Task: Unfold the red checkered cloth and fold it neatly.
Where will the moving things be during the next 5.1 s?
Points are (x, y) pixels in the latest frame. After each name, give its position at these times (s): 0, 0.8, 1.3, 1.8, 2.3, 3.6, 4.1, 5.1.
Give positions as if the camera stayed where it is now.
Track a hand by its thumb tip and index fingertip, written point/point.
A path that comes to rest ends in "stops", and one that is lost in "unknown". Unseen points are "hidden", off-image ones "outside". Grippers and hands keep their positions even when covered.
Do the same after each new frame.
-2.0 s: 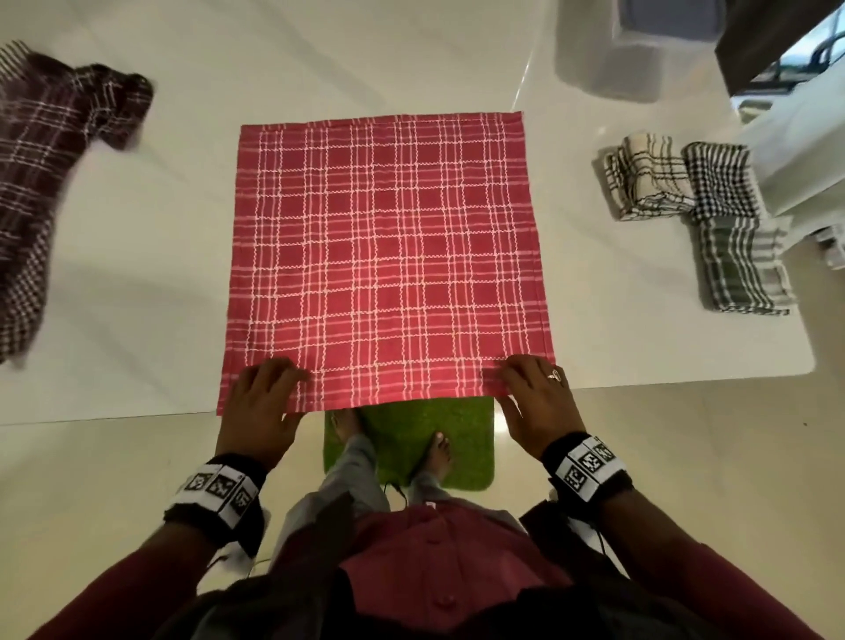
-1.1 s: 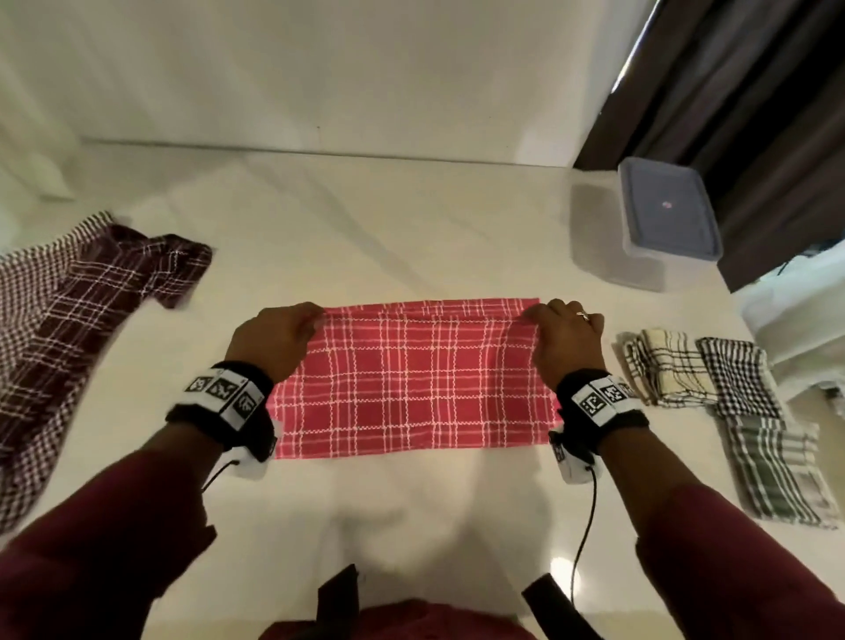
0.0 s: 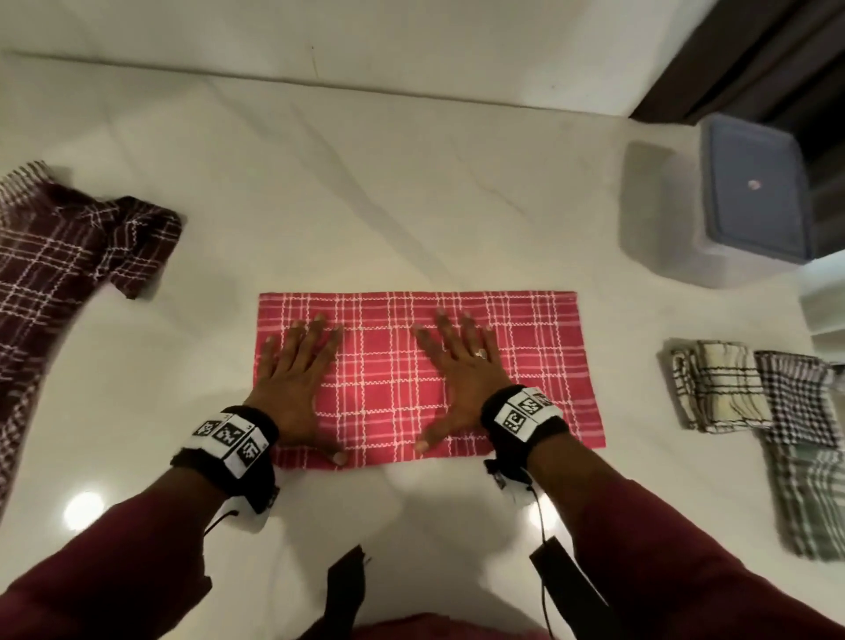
red checkered cloth: (420, 377) (425, 397) (423, 358) (416, 325) (422, 330) (429, 343) (379, 392) (340, 382)
left hand: (355, 459)/(337, 325) (349, 489)/(339, 456) (324, 356)/(331, 352) (333, 294)/(338, 296) (329, 294)/(322, 294) (394, 372)/(344, 304) (321, 340)/(343, 346) (316, 390)/(300, 334)
right hand: (415, 447)/(419, 325) (493, 472)/(498, 456) (525, 344)/(509, 344) (497, 287)/(484, 284) (502, 296)/(493, 296) (518, 336)/(567, 295) (439, 336)/(466, 281) (333, 430)/(343, 348)

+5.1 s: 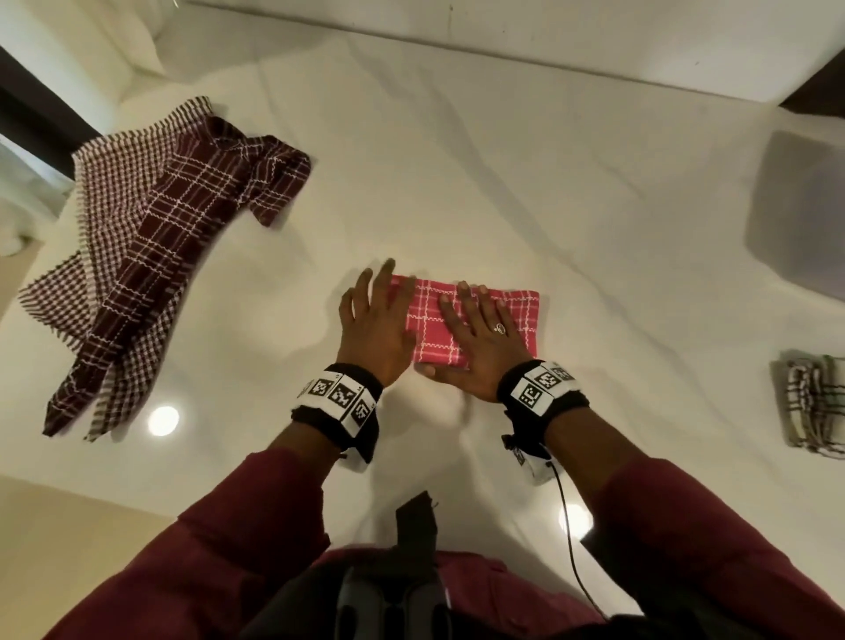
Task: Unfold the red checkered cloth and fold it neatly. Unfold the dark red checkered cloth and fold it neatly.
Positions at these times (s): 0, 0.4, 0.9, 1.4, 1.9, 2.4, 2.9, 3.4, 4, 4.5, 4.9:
red checkered cloth: (446, 321) (507, 371) (562, 386) (535, 391) (566, 436) outside outside outside stops
dark red plaid cloth: (178, 231) (178, 231) (178, 231) (178, 231) (178, 231) (178, 231) (178, 231) (178, 231) (178, 231) (187, 220) (210, 219)
left hand: (414, 330)/(408, 275) (467, 384)/(448, 328) (490, 421)/(474, 364) (479, 415)/(445, 353) (505, 448)/(498, 391) (685, 543)/(722, 490) (702, 555)/(723, 493) (514, 454)/(500, 415) (151, 415)/(130, 387) (102, 375)/(102, 376) (156, 377)/(138, 364)
right hand: (424, 369)/(443, 296) (533, 370)/(581, 321) (590, 344)/(595, 331) (454, 401)/(468, 362) (517, 428)/(525, 376) (746, 617)/(775, 570) (827, 516)/(830, 477) (594, 432)/(589, 415) (235, 410)/(224, 356) (247, 406)/(229, 353) (250, 415)/(232, 356)

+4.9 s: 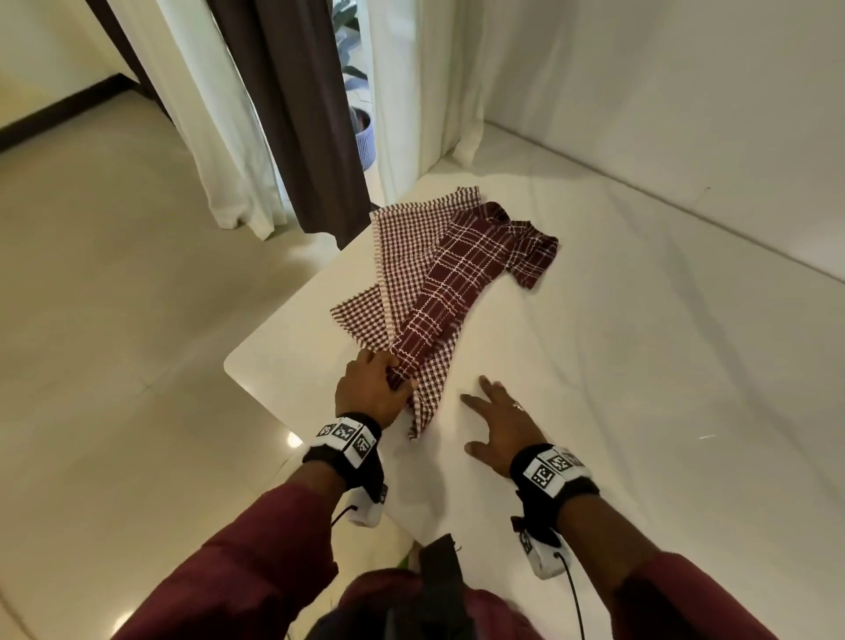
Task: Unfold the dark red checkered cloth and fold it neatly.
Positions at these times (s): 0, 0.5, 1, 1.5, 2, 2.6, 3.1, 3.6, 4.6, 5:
dark red plaid cloth: (459, 273) (466, 268) (618, 307) outside outside outside outside outside (749, 432) (751, 454)
left hand: (414, 380)/(396, 364) (381, 330)/(382, 326) (840, 213)/(823, 245) outside unknown
right hand: (466, 444)/(465, 388) (468, 430)/(471, 386) (783, 251)/(754, 229) outside unknown

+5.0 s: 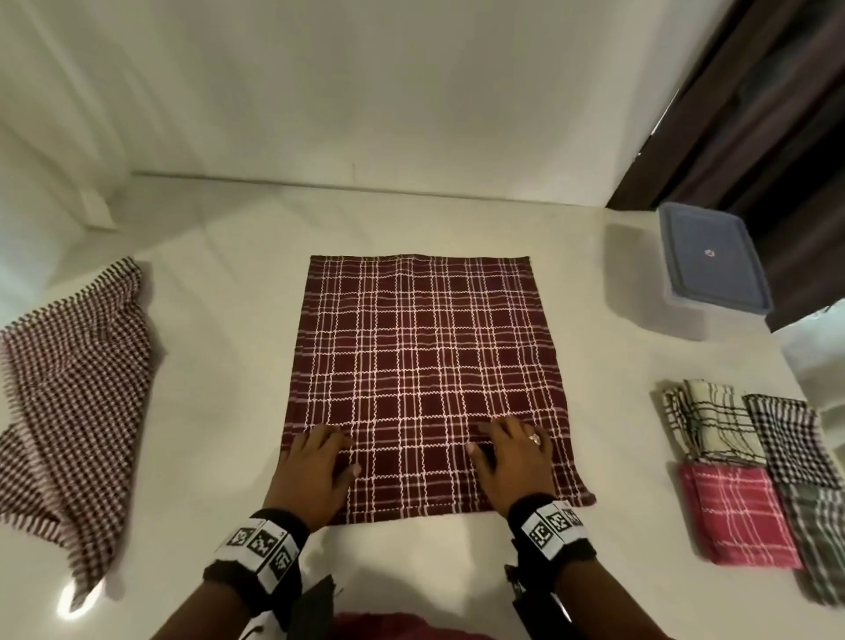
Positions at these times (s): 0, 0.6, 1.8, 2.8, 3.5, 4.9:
dark red plaid cloth: (425, 380) (426, 388) (426, 388) (426, 388) (426, 388) (451, 544)
left hand: (361, 464)/(353, 446) (383, 363)/(372, 319) (403, 388)/(377, 328) (400, 419)/(354, 356) (382, 549)/(362, 463) outside
right hand: (470, 442)/(477, 429) (384, 386)/(395, 308) (417, 408)/(448, 316) (484, 427)/(512, 366) (377, 557)/(409, 473) outside

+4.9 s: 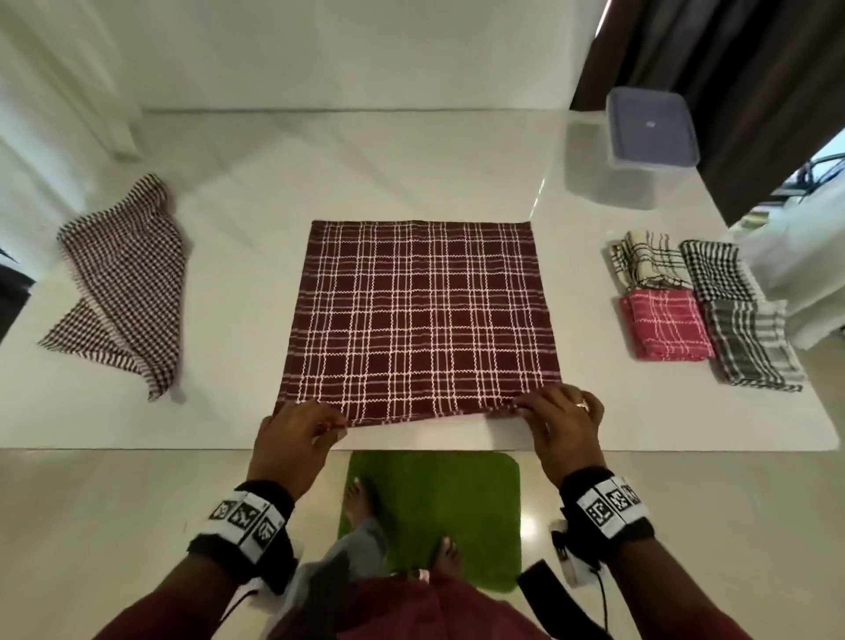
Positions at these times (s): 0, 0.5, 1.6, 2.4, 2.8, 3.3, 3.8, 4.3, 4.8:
dark red plaid cloth: (421, 317) (425, 270) (421, 254) (413, 253) (417, 261) (417, 245) (431, 233) (427, 233) (421, 260)
left hand: (343, 433)/(343, 429) (331, 240)/(341, 243) (378, 299)/(370, 228) (374, 299)/(385, 261) (366, 329)/(365, 312) (347, 284)/(352, 281) (357, 206)/(369, 211) (373, 219)/(372, 213) (333, 242)/(337, 231)
right hand: (527, 411)/(516, 409) (537, 281)/(514, 254) (371, 295)/(383, 234) (461, 320)/(472, 286) (470, 322)/(471, 305) (490, 283)/(482, 281) (495, 211)/(482, 202) (428, 223)/(439, 201) (400, 276)/(427, 238)

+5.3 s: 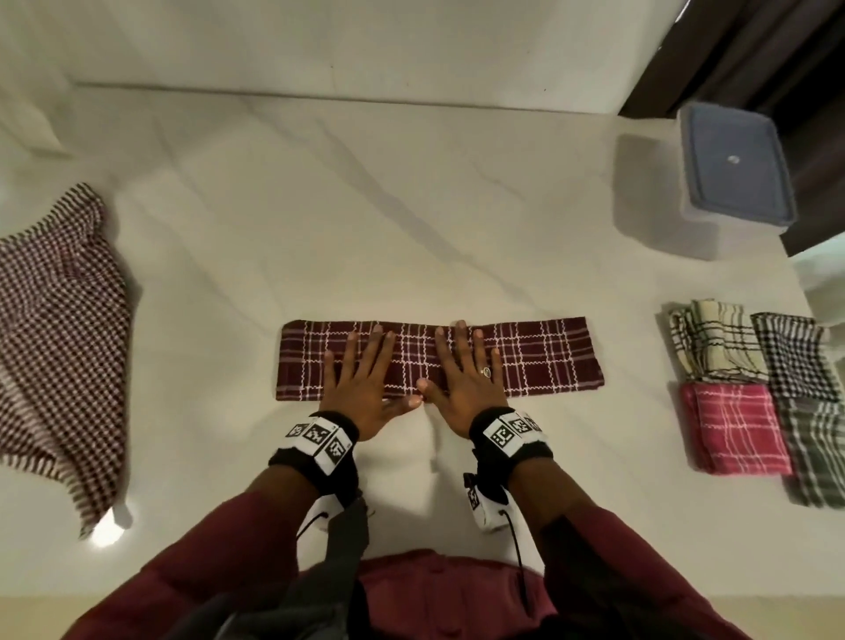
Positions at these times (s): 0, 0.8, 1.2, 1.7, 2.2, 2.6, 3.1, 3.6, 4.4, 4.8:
dark red plaid cloth: (436, 359) (427, 364) (368, 355) (354, 357) (352, 356) (354, 355) (354, 352) (390, 368) (442, 379) (441, 374)
left hand: (423, 394)/(390, 332) (420, 371)/(401, 340) (337, 337)/(336, 321) (318, 354)/(283, 329) (320, 352)/(288, 328) (326, 340)/(310, 338) (301, 347)/(291, 329) (403, 402)/(373, 337) (431, 437)/(409, 367) (420, 438)/(398, 371)
right hand: (418, 380)/(438, 330) (539, 338)/(557, 318) (407, 327)/(406, 298) (341, 404)/(350, 321) (334, 410)/(348, 321) (339, 413)/(354, 313) (342, 412)/(358, 310) (388, 429)/(401, 333) (477, 354)/(476, 310) (406, 413)/(413, 361)

